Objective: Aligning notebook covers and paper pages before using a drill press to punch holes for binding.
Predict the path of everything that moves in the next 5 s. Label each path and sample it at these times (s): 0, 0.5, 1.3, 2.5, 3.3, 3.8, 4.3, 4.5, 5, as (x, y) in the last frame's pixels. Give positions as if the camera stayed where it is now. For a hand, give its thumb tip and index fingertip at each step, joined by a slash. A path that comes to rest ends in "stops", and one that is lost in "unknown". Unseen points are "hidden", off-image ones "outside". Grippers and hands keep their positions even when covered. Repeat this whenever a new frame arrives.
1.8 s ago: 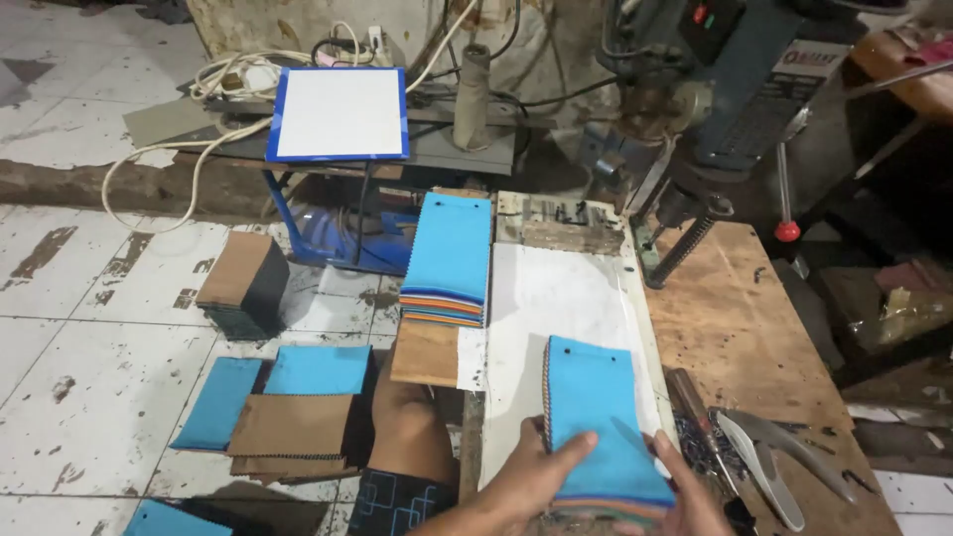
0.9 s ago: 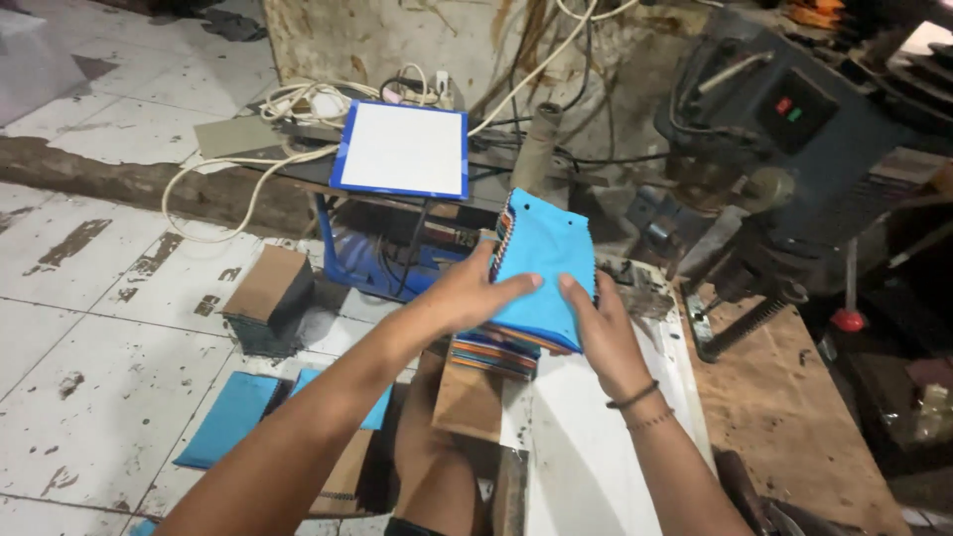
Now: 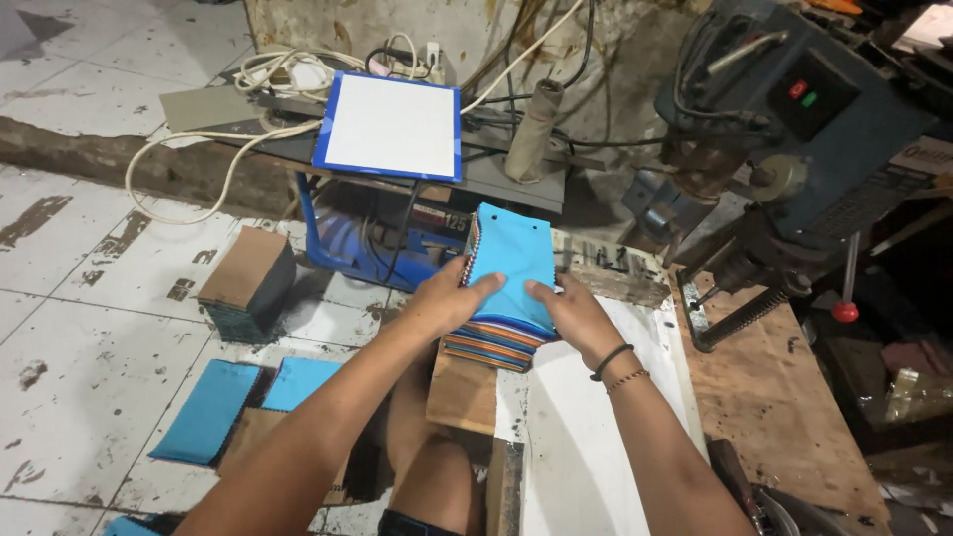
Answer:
brown-topped fabric swatch stack: (253, 436) (253, 436) (253, 436) (251, 453) (301, 500) (686, 494) (679, 482) (681, 486) (669, 484)
left hand: (503, 273)/(465, 260) (488, 268)/(460, 273) (463, 246)/(460, 244) (255, 460)/(230, 454) (335, 527)/(323, 502) (656, 511)/(639, 490) outside outside outside
right hand: (524, 277)/(548, 278) (521, 289)/(548, 280) (518, 296)/(557, 264) (278, 444)/(258, 423) (322, 487)/(310, 462) (690, 386)/(673, 374) outside outside outside

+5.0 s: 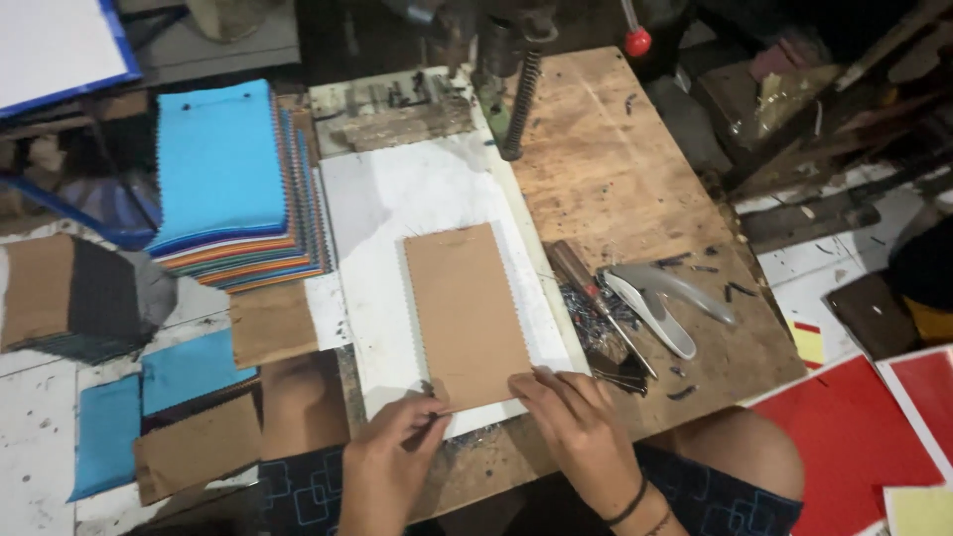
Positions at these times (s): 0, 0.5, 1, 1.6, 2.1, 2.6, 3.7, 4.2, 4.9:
brown-topped fabric swatch stack: (466, 316) (461, 323) (469, 321) (469, 335) (469, 330) (464, 333) (466, 350) (483, 338) (474, 334)
gray plier stapler: (658, 298) (658, 298) (642, 281) (467, 247) (459, 243) (458, 246) (443, 243) (577, 251) (662, 286)
left hand: (447, 419)/(442, 413) (453, 438)/(458, 418) (416, 251)/(408, 231) (435, 250)/(431, 244) (436, 245)/(426, 251) (433, 248)/(428, 246) (430, 251)/(431, 257) (432, 258)/(429, 261) (464, 424)/(429, 371)
right hand: (527, 406)/(514, 385) (544, 393)/(522, 370) (637, 278)/(640, 256) (466, 260)/(474, 243) (460, 252)/(471, 245) (459, 267)/(476, 246) (463, 276)/(456, 237) (610, 231)/(605, 196) (601, 323)/(594, 297)

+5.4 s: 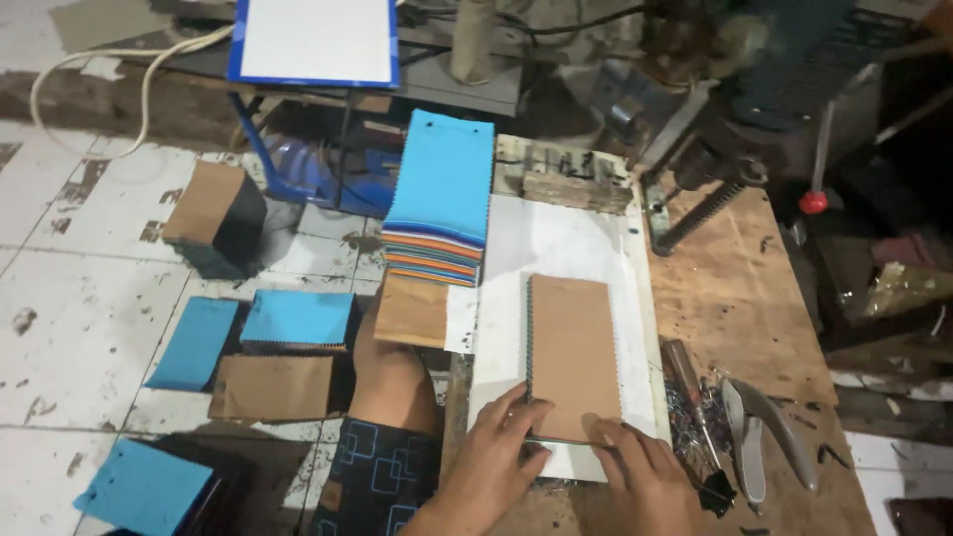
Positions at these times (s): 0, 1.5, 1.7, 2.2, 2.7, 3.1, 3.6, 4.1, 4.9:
brown-topped fabric swatch stack: (573, 357) hidden hidden hidden hidden hidden (473, 411) hidden hidden
blue-topped fabric swatch stack: (298, 319) (275, 323) (301, 326) (314, 329) (333, 322) (297, 306) (353, 338) (574, 350) (566, 347)
left hand: (545, 453)/(548, 407) (303, 363)/(274, 342) (298, 355)/(266, 338) (300, 350)/(260, 331) (278, 346)/(241, 333) (299, 317)/(253, 297) (352, 378)/(324, 332) (588, 378)/(559, 350) (546, 375)/(519, 376)
right hand: (595, 443)/(599, 426) (254, 330)/(248, 321) (259, 314)/(248, 313) (271, 305)/(248, 310) (283, 291)/(278, 304) (274, 278)/(267, 278) (307, 328)/(316, 304) (611, 268)/(596, 257) (605, 294)/(613, 261)

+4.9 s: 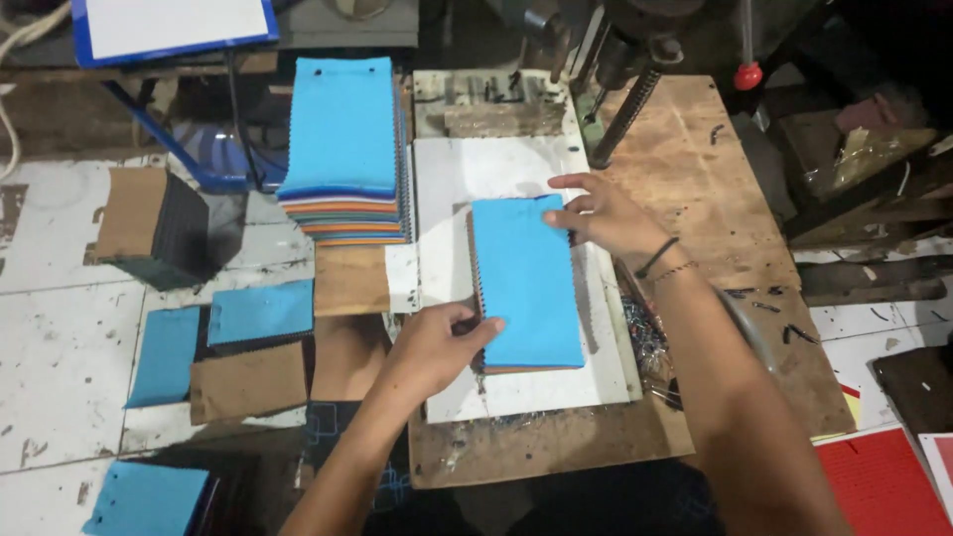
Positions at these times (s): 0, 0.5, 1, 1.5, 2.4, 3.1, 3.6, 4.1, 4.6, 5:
left hand: (492, 312)/(473, 319) (495, 326)/(482, 339) (491, 332)/(478, 343) (485, 341)/(471, 354) (507, 264)/(470, 247) (514, 227)/(486, 202) (513, 251)/(480, 227) (511, 344)/(489, 294) (469, 395)/(452, 347) (471, 404)/(471, 388)
right hand: (547, 217)/(554, 181) (544, 219)/(551, 186) (542, 218)/(550, 190) (545, 219)/(553, 191) (594, 243)/(579, 214) (550, 219)/(548, 187) (577, 234)/(578, 205) (613, 288)/(594, 246) (584, 351)/(585, 316) (519, 371)/(520, 343)

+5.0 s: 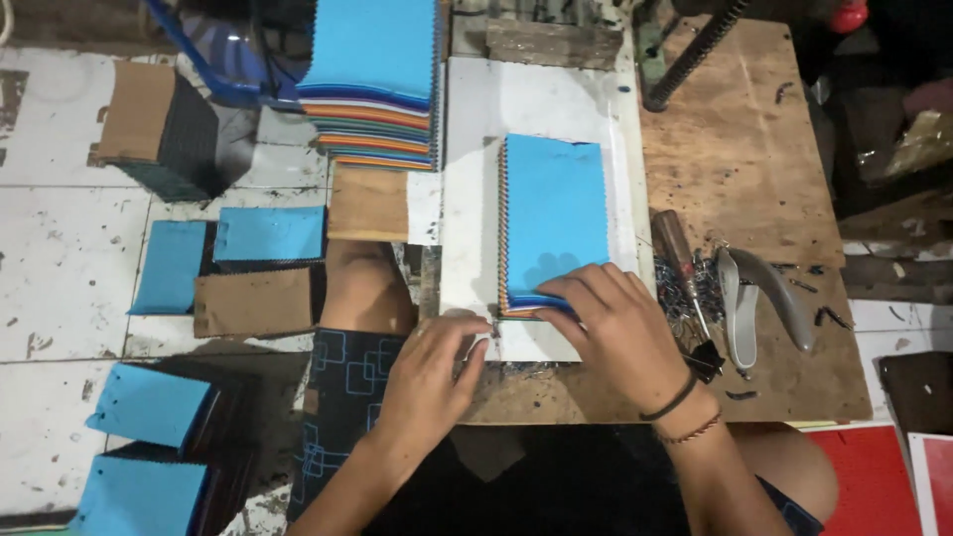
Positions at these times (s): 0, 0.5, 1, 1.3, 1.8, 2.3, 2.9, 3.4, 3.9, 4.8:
blue-topped fabric swatch stack: (555, 222) (549, 220) (548, 216) (543, 215) (534, 220) (534, 222) (540, 224) (548, 219) (551, 221) (557, 223)
left hand: (484, 345)/(485, 329) (498, 348)/(509, 316) (512, 347)/(513, 314) (507, 352)/(515, 315) (501, 351)/(505, 320) (499, 354)/(501, 320) (500, 350)/(506, 326) (506, 345)/(516, 318) (509, 343)/(514, 305) (502, 326)/(499, 309)
right hand: (538, 317)/(543, 288) (536, 315)/(535, 285) (552, 309)/(529, 304) (539, 318)/(521, 300) (557, 307)/(521, 274) (567, 307)/(535, 279) (551, 316)/(536, 283) (552, 308)/(543, 284) (559, 288)/(541, 249) (548, 304)/(548, 275)

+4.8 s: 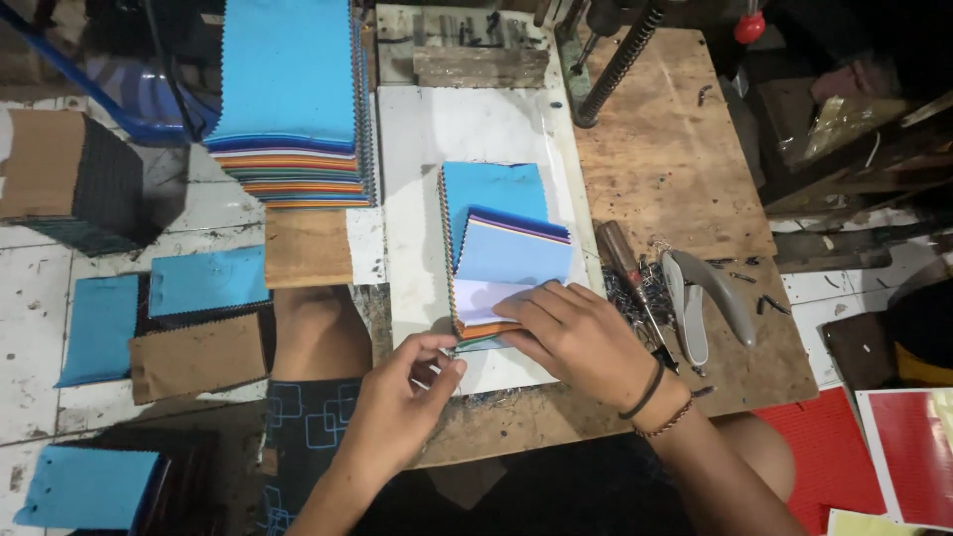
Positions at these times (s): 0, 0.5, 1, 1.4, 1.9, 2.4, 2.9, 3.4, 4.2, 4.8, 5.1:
black binder clip: hidden hidden hidden hidden (641, 370) (575, 370) (503, 369) (503, 374) (495, 384) (480, 376) (480, 375)
left hand: (460, 365)/(456, 344) (462, 352)/(476, 346) (452, 329)/(452, 340) (463, 315)/(472, 339) (468, 336)/(473, 347) unknown
right hand: (503, 337)/(499, 307) (508, 323)/(499, 285) (506, 323)/(498, 289) (522, 354)/(523, 316) (645, 376)/(668, 377) (589, 388)/(574, 380) (527, 390)/(506, 400) (493, 408)/(476, 421) (498, 411)/(492, 448) (476, 399)/(485, 439) (478, 398)/(486, 440)

